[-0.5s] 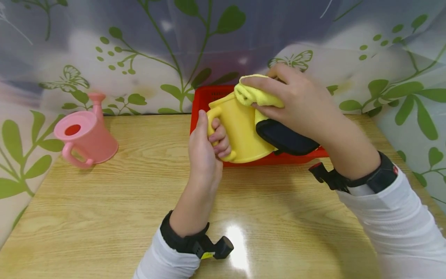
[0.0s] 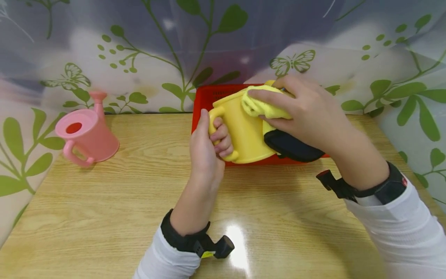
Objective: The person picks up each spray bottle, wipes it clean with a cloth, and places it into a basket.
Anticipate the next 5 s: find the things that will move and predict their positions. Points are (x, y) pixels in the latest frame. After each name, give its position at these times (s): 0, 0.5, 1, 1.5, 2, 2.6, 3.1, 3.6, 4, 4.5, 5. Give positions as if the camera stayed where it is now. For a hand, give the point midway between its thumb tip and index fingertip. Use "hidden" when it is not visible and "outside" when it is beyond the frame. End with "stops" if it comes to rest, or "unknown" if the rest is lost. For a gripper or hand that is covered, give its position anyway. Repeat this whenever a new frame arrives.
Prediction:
yellow watering can: (242, 128) (232, 118) (230, 116) (233, 118) (240, 125) (240, 126) (233, 119) (228, 117) (230, 116) (234, 119) (238, 124)
yellow and black cloth: (272, 118) (271, 143) (275, 156) (274, 138) (272, 108) (271, 105) (271, 123) (278, 150) (282, 152) (278, 131) (270, 107)
left hand: (212, 119) (199, 116) (195, 116) (198, 117) (205, 118) (205, 119) (199, 118) (193, 117) (193, 117) (200, 118) (202, 119)
right hand: (258, 109) (257, 141) (263, 156) (258, 133) (257, 97) (253, 94) (257, 119) (260, 144) (264, 149) (263, 123) (254, 90)

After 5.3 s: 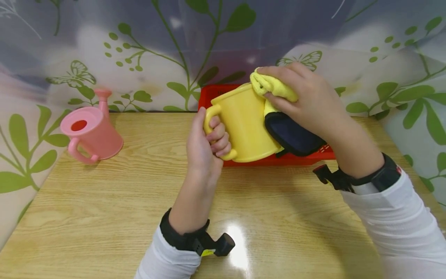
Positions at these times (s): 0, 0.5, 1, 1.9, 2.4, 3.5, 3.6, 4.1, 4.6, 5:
yellow watering can: (245, 124) (239, 120) (234, 115) (236, 117) (239, 119) (242, 122) (241, 120) (233, 114) stops
yellow and black cloth: (279, 105) (281, 124) (287, 143) (296, 156) (286, 129) (284, 112) (284, 114) (286, 137) (294, 151) (295, 151)
left hand: (209, 119) (204, 118) (198, 116) (199, 116) (202, 117) (203, 117) (201, 118) (194, 117) stops
right hand: (261, 88) (264, 110) (269, 131) (276, 139) (267, 111) (266, 90) (266, 95) (267, 118) (276, 135) (275, 134)

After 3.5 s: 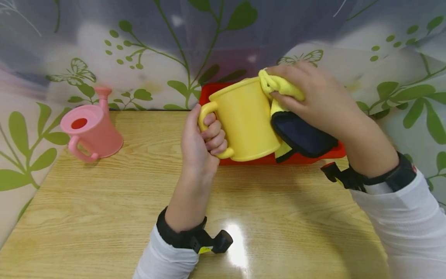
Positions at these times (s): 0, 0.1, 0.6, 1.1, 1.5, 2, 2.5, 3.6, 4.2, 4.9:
yellow watering can: (243, 120) (243, 119) (234, 112) (231, 110) (232, 110) (241, 115) (251, 120) (233, 110) (238, 113) (252, 121)
yellow and black cloth: (286, 111) (286, 113) (287, 136) (296, 150) (297, 149) (293, 137) (295, 114) (289, 144) (294, 146) (295, 116)
left hand: (204, 116) (202, 116) (195, 115) (192, 114) (193, 115) (201, 117) (210, 118) (195, 116) (199, 117) (211, 119)
right hand: (268, 89) (267, 94) (268, 117) (277, 134) (276, 133) (275, 115) (277, 91) (272, 124) (276, 124) (281, 95)

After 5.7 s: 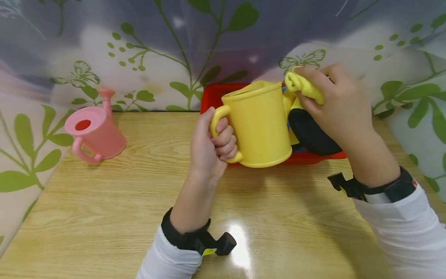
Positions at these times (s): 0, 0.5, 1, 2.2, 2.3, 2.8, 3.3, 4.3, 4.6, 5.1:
yellow watering can: (258, 124) (255, 123) (247, 117) (254, 126) (251, 124) (239, 113) (234, 113) (239, 103) (238, 104) (232, 103)
yellow and black cloth: (303, 107) (300, 126) (298, 139) (321, 108) (324, 110) (324, 117) (324, 117) (291, 128) (283, 125) (263, 113)
left hand: (215, 121) (213, 121) (205, 119) (220, 121) (220, 122) (223, 121) (237, 138) (252, 136) (255, 136) (258, 135)
right hand: (295, 85) (284, 106) (283, 124) (315, 81) (317, 82) (314, 91) (310, 93) (282, 119) (273, 119) (256, 108)

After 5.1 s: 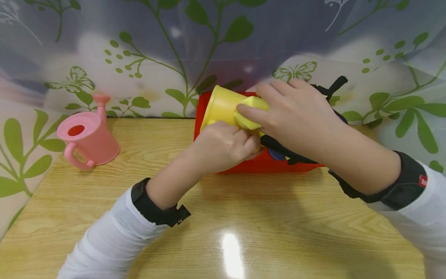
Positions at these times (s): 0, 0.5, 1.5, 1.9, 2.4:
yellow watering can: (227, 111) (228, 124) (232, 120) (232, 120) (231, 123)
yellow and black cloth: (258, 120) (232, 110) (285, 140) (284, 138) (264, 121)
left hand: (252, 142) (259, 149) (244, 150) (245, 150) (249, 154)
right hand: (250, 116) (227, 103) (278, 139) (272, 135) (251, 118)

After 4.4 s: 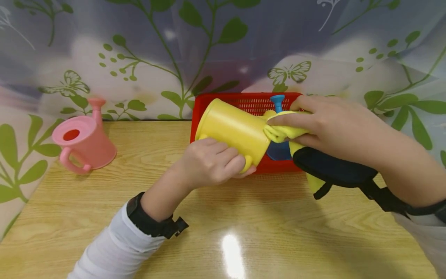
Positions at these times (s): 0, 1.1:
yellow watering can: (233, 131) (245, 143)
yellow and black cloth: (294, 139) (243, 115)
left hand: (242, 162) (255, 168)
right hand: (280, 135) (224, 108)

